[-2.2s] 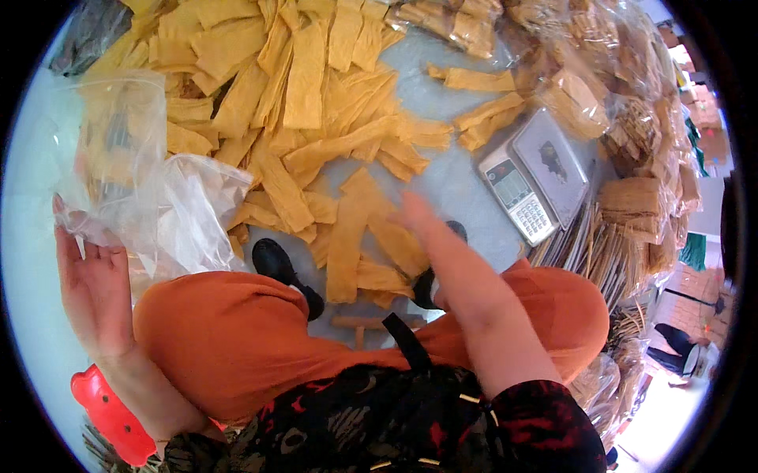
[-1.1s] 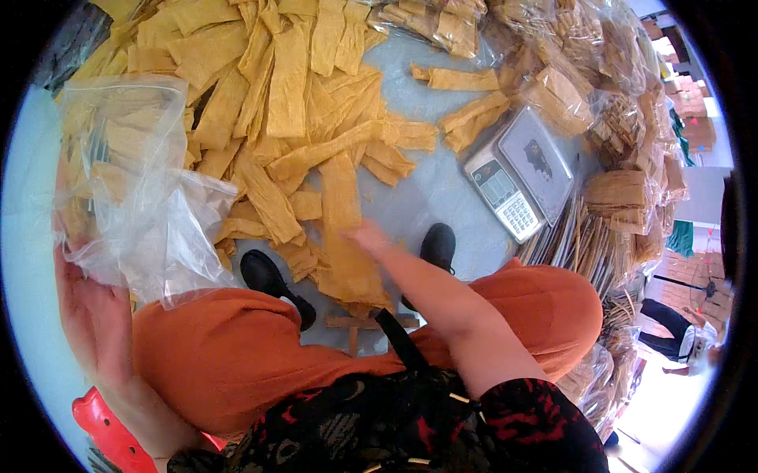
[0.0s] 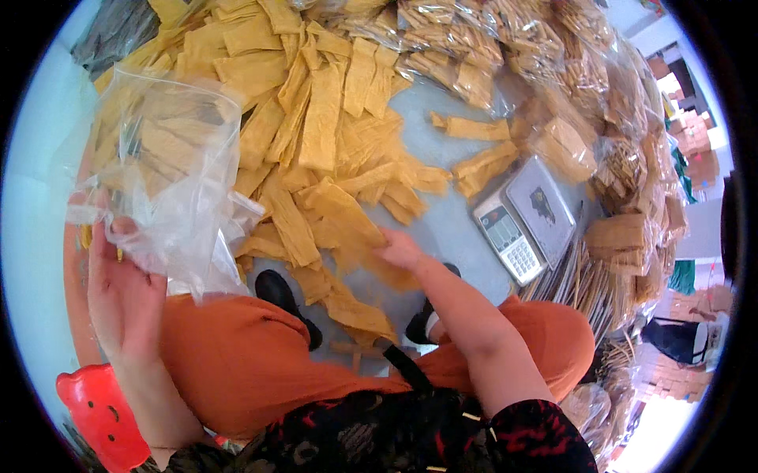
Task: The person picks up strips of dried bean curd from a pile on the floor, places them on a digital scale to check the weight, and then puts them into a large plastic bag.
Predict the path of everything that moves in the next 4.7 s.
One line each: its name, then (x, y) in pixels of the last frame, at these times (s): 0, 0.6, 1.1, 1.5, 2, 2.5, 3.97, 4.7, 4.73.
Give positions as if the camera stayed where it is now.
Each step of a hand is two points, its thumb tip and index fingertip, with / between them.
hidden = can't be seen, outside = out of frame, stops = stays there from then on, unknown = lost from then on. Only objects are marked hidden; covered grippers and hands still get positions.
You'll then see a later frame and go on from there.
large clear plastic bag: (168, 177) (174, 170) (181, 168) (180, 156) (178, 137) (190, 129) (203, 151) (209, 153) (209, 154)
bunch of dried bean curd strips: (355, 231) (325, 140) (347, 162) (416, 155) (555, 168) (623, 194) (552, 216) (543, 214) (543, 214)
wide dried bean curd strip: (321, 118) (315, 97) (363, 108) (406, 119) (604, 156) (658, 195) hidden hidden hidden
left hand: (99, 236)/(109, 197) (93, 225)/(110, 196) (96, 224)/(116, 198) (121, 208)/(135, 182) (141, 171)/(152, 158) (146, 164)/(156, 155) (159, 175)/(167, 167) (159, 176)/(165, 175) (159, 176)/(165, 175)
right hand: (375, 251)/(373, 234) (350, 116)/(341, 112) (359, 147)/(347, 142) (424, 170)/(424, 147) (552, 173)/(550, 153) (624, 191)/(624, 179) (555, 221)/(553, 219) (484, 281)/(474, 278) (499, 278)/(486, 274)

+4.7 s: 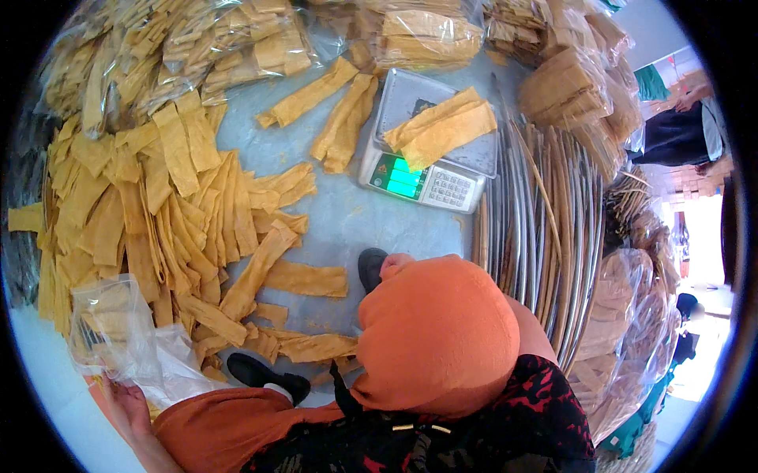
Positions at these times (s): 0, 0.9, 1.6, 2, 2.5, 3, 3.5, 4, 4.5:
large clear plastic bag: (115, 331) (110, 334) (112, 345) (111, 355) (115, 365) (103, 345) (106, 334) (107, 335) (116, 340)
dried bean curd strip: (213, 319) (213, 319) (213, 319) (213, 319) (231, 319) (439, 100) (449, 127) stops
long narrow dried bean curd strip: (257, 272) (257, 272) (269, 285) (292, 277) stops
left hand: (104, 374)/(107, 369) (101, 379)/(101, 367) (97, 395)/(94, 375) (99, 420)/(94, 401) (104, 426)/(98, 407) (93, 401)/(94, 381) (92, 383)/(91, 366) (94, 391)/(96, 372) (100, 407)/(97, 385)
right hand: (387, 277)/(379, 272) (366, 249)/(371, 249) (275, 282)/(257, 271) (256, 279)/(256, 261) (261, 322)/(262, 310) (435, 125)/(432, 120) (401, 240)/(403, 239) (388, 285)/(389, 284) (308, 267)/(318, 255)

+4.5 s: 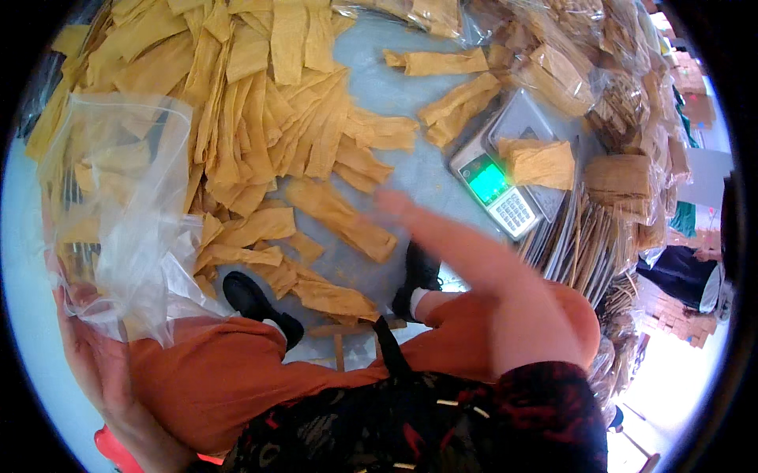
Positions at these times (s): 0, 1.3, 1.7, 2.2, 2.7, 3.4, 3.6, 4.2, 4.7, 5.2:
large clear plastic bag: (121, 213) (119, 196) (120, 196) (122, 201) (128, 215) (118, 202) (117, 197) (115, 205) (121, 205) (132, 191)
long narrow dried bean curd strip: (341, 219) (544, 174) (543, 176) (551, 167) (543, 157) (504, 150) (327, 221) (274, 212) stops
flat dried bean curd strip: (288, 39) (288, 39) (288, 39) (288, 39) (288, 39) (288, 39) (288, 39) (292, 22) (520, 52) (533, 151)
left hand: (64, 306)/(68, 271) (68, 268)/(77, 244) (66, 270)/(75, 243) (70, 271)/(76, 243) (75, 283)/(82, 256) (69, 262)/(75, 234) (66, 278)/(68, 252) (67, 277)/(74, 255) (67, 276)/(76, 253) (80, 259)/(90, 236)
right hand: (364, 217)/(378, 209) (543, 178)/(548, 175) (550, 201)/(552, 201) (529, 163)/(538, 159) (523, 141)/(528, 122) (509, 146)/(502, 137) (399, 121)/(404, 127) (289, 61)/(313, 50) (528, 99)/(541, 70) (533, 150)/(541, 161)

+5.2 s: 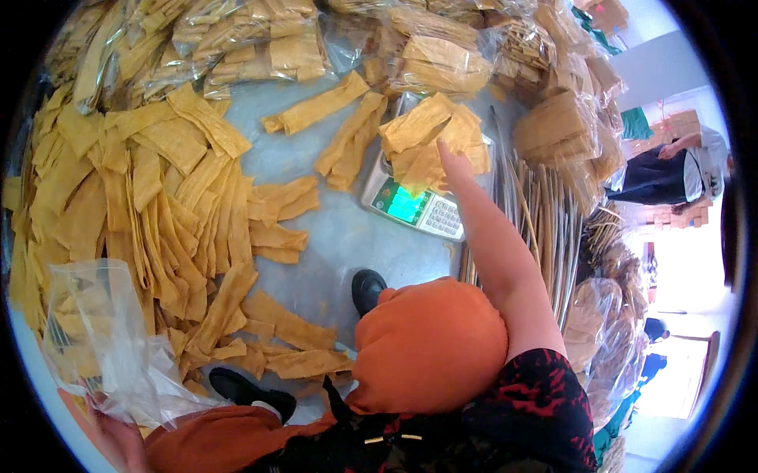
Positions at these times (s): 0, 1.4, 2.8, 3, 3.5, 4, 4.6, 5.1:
large clear plastic bag: (101, 337) (98, 335) (104, 333) (104, 328) (157, 332) (134, 338) stops
bunch of dried bean curd strips: (429, 151) (429, 151) (429, 151) (429, 151) (436, 156) (448, 159) (426, 152) (509, 89)
flat dried bean curd strip: (444, 148) (450, 151) (450, 151) (450, 151) (447, 170) (440, 174) hidden hidden
left hand: (87, 398)/(87, 378) (81, 393)/(80, 374) (97, 382)/(99, 372) (96, 373)/(97, 361) (162, 357)/(151, 368) (434, 157)/(412, 119) (425, 172)/(409, 164) (503, 167)/(467, 121)
right hand: (440, 148)/(456, 154) (418, 273)/(426, 272) (416, 122)/(438, 126) (418, 114)/(427, 118) (450, 172)/(459, 179) (449, 166)/(454, 178) (437, 169)/(444, 154) (594, 173)/(602, 151)

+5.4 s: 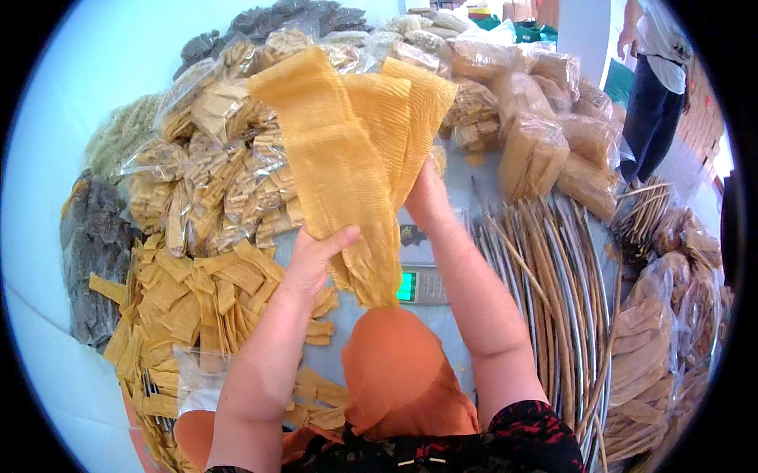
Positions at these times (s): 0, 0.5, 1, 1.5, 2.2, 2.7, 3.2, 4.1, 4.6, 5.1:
bunch of dried bean curd strips: (349, 171) (434, 159) (654, 134) (664, 98) hidden hidden hidden hidden hidden hidden
large bunch of dried bean curd strips: hidden hidden hidden hidden hidden hidden (241, 340) (252, 344) (263, 356) (243, 351)
left hand: (355, 231)/(346, 206) (460, 190)/(449, 173) (488, 289)/(491, 278) (504, 282)/(509, 274) (521, 275)/(522, 272) (478, 257)/(479, 253) (228, 390)/(226, 389) (241, 349)/(229, 343) (274, 390)/(274, 379) (245, 381)/(242, 369)
right hand: (413, 149)/(401, 143) (445, 259)/(445, 219) (639, 143)/(637, 136) (660, 95)/(655, 95) unknown

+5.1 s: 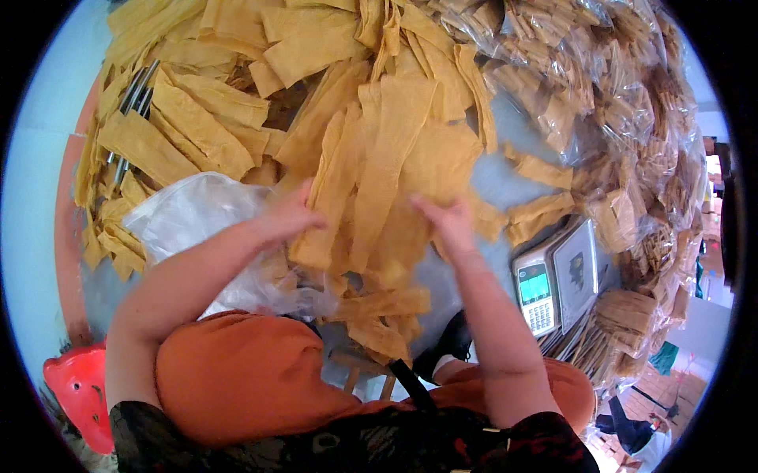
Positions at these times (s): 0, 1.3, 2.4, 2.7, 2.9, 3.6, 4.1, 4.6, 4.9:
large clear plastic bag: (225, 242) (225, 242) (213, 268) (210, 260) (222, 244) (211, 246) (241, 247) (240, 239) (230, 246)
large bunch of dried bean curd strips: (367, 183) (349, 232) (296, 296) (304, 282) (301, 313) (304, 305) (311, 281) stops
small bunch of dried bean curd strips: hidden hidden hidden hidden hidden hidden (324, 208) (310, 171) (335, 204)
left hand: (325, 225)/(326, 188) (330, 205)/(326, 165) (241, 215)/(259, 191) (221, 201)/(237, 176) (211, 245)/(236, 203) (246, 232)/(269, 203) (252, 210)/(259, 207) (231, 211)/(240, 205) (217, 207)/(228, 203)
right hand: (415, 201)/(423, 181) (352, 238)/(352, 205) (239, 299)/(240, 265) (279, 282)/(286, 256) (262, 300)/(258, 260) (228, 286)/(230, 264) (314, 203)/(307, 189) (342, 142)/(325, 134) (380, 206)/(363, 177)

